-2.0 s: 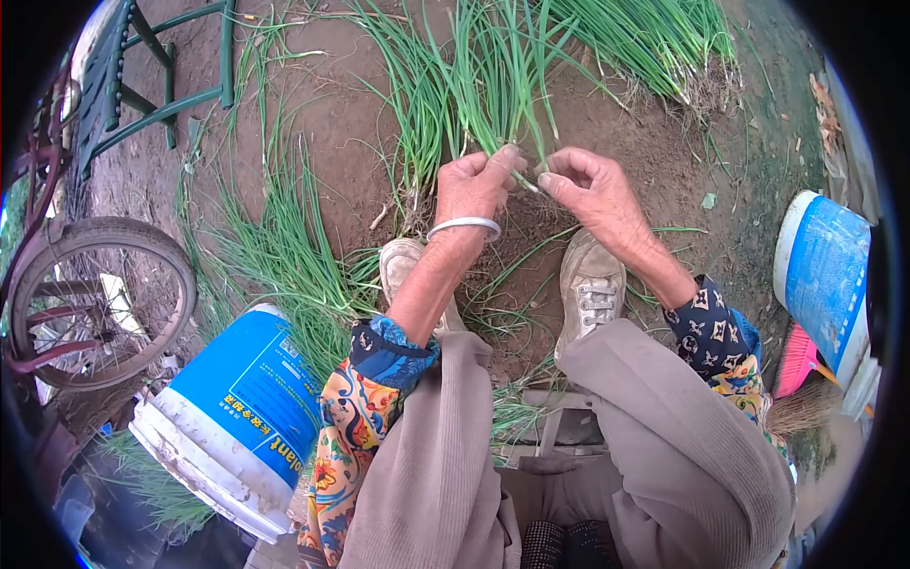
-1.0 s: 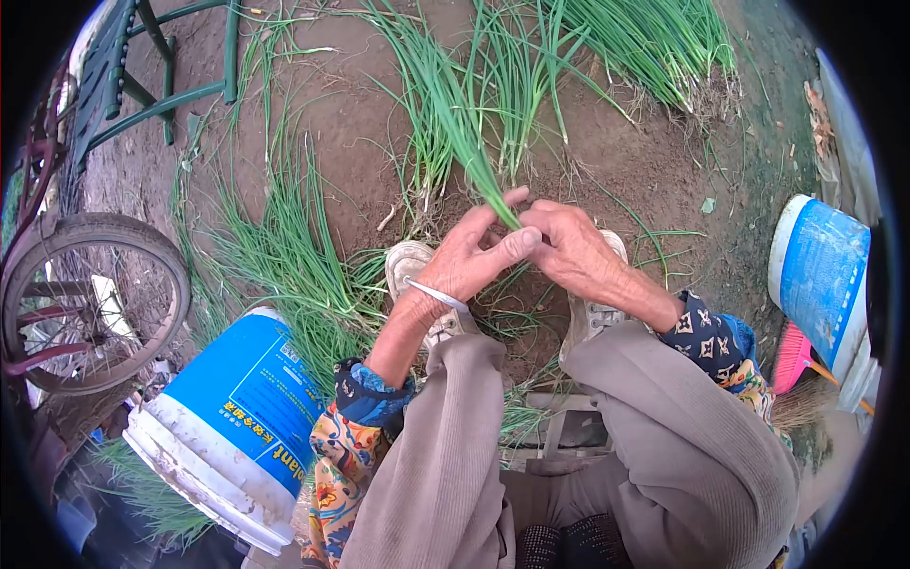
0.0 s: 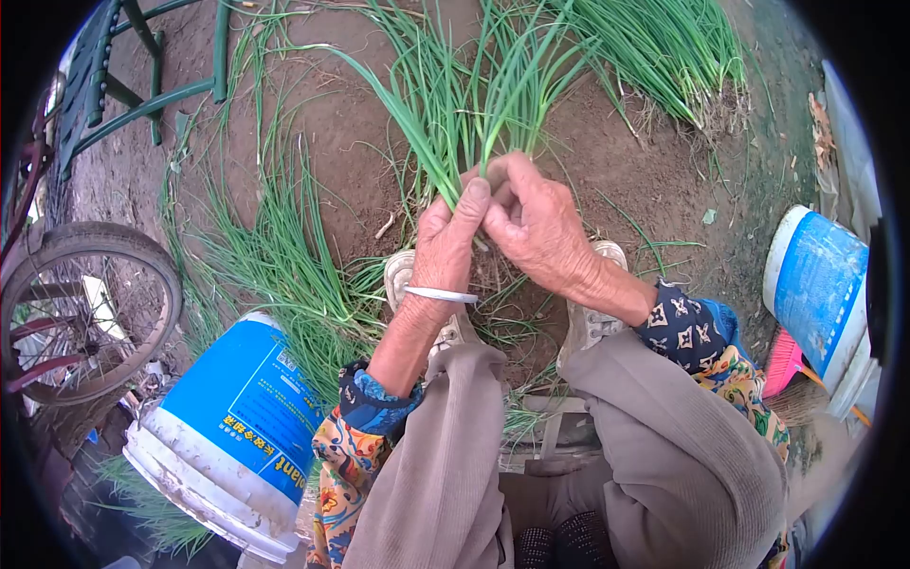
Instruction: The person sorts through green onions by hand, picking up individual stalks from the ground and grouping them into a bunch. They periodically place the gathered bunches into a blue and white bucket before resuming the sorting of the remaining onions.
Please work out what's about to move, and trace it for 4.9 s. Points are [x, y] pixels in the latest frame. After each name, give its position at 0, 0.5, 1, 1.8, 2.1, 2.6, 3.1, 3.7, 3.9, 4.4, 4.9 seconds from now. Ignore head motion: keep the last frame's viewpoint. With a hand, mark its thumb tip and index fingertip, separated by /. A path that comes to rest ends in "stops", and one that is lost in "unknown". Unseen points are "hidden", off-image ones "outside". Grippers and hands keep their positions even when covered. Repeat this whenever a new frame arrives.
bunch of green onions: [427, 149] [394, 163] [441, 139] [393, 170] [321, 189] [409, 166] [334, 179] [337, 163] [349, 172] [386, 180] [316, 189]
green onion stalk: [502, 100] [445, 118] hidden hidden hidden hidden hidden hidden hidden hidden hidden
green onion stalk: hidden hidden hidden hidden hidden [470, 156] [471, 119] [452, 113] hidden hidden hidden
green onion stalk: hidden hidden [501, 79] [501, 79] [501, 79] [501, 79] [501, 79] [497, 84] [486, 95] [490, 92] [483, 93]
left hand: [476, 182]/[491, 168] [401, 212]/[417, 203] [485, 204]/[461, 200] [431, 210]/[420, 209] [365, 210]/[362, 214] [441, 206]/[435, 206] [373, 195]/[380, 200] [366, 202]/[371, 193] [376, 204]/[385, 193] [420, 216]/[420, 216] [363, 201]/[374, 199]
right hand: [486, 202]/[495, 183] [481, 233]/[482, 201] [604, 98]/[621, 68] [508, 193]/[514, 194] [512, 189]/[507, 188] [478, 239]/[476, 236] [502, 142]/[519, 138] [498, 170]/[513, 166] [496, 161]/[496, 160] [437, 241]/[447, 239] [494, 157]/[505, 156]

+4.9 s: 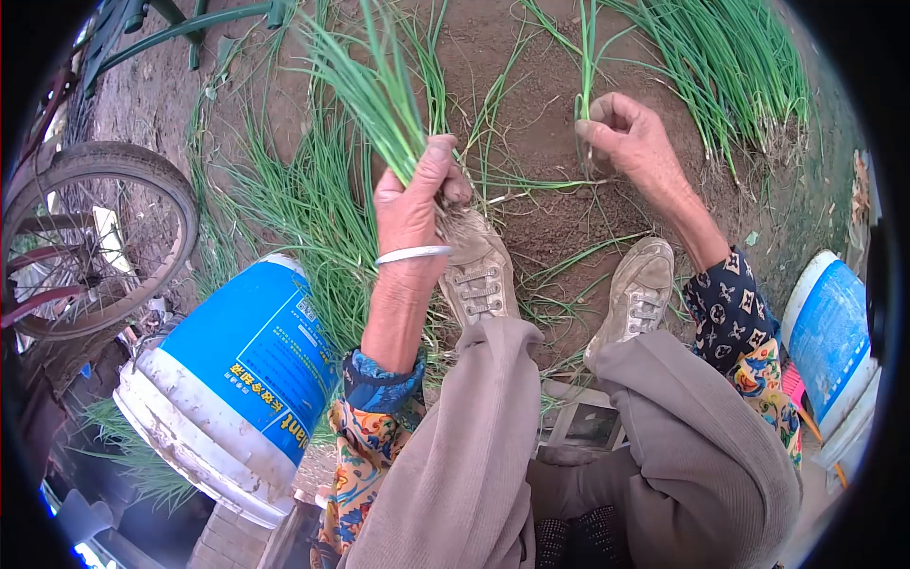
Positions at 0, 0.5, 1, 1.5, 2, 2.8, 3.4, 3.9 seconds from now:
bunch of green onions: [390, 121] [412, 114] [459, 122] [539, 149] [504, 117] [463, 143] [320, 133] [448, 129]
green onion stalk: [586, 64] [524, 152] hidden hidden hidden hidden hidden hidden
left hand: [443, 143]/[451, 144] [454, 153]/[453, 153] [509, 160]/[502, 142] [578, 198]/[576, 195] [549, 168]/[549, 167] [527, 167]/[525, 155] [404, 142]/[423, 131] [509, 161]/[513, 158]
right hand: [579, 130]/[588, 131] [561, 216]/[570, 208] [704, 152]/[711, 149] [604, 220]/[607, 215] [705, 153]/[711, 153] [709, 173]/[711, 171] [736, 121]/[746, 106] [716, 137]/[715, 135]

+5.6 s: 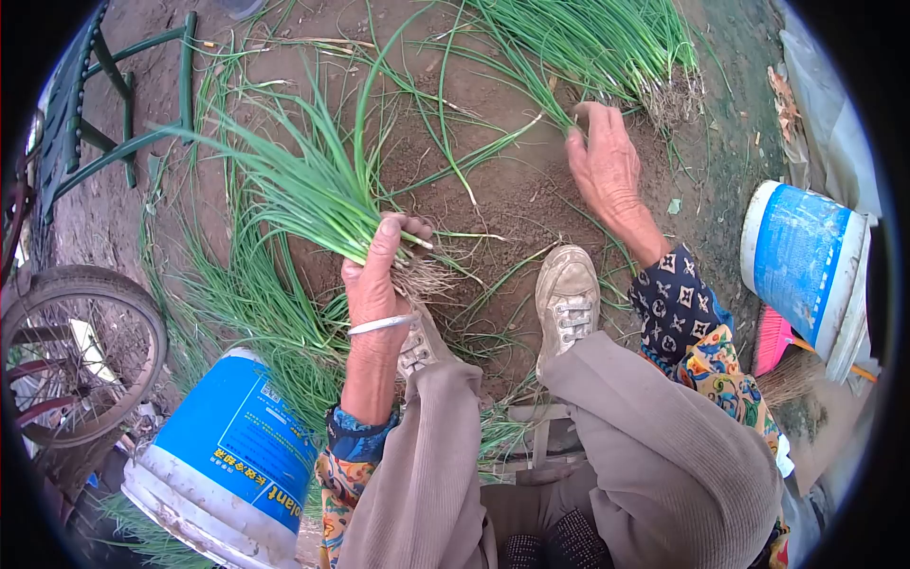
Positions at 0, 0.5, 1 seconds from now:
green onion stalk: [540, 88] [556, 104] [453, 114]
right hand: [566, 132]/[577, 123] [547, 162]/[547, 161] [526, 140]/[521, 127]

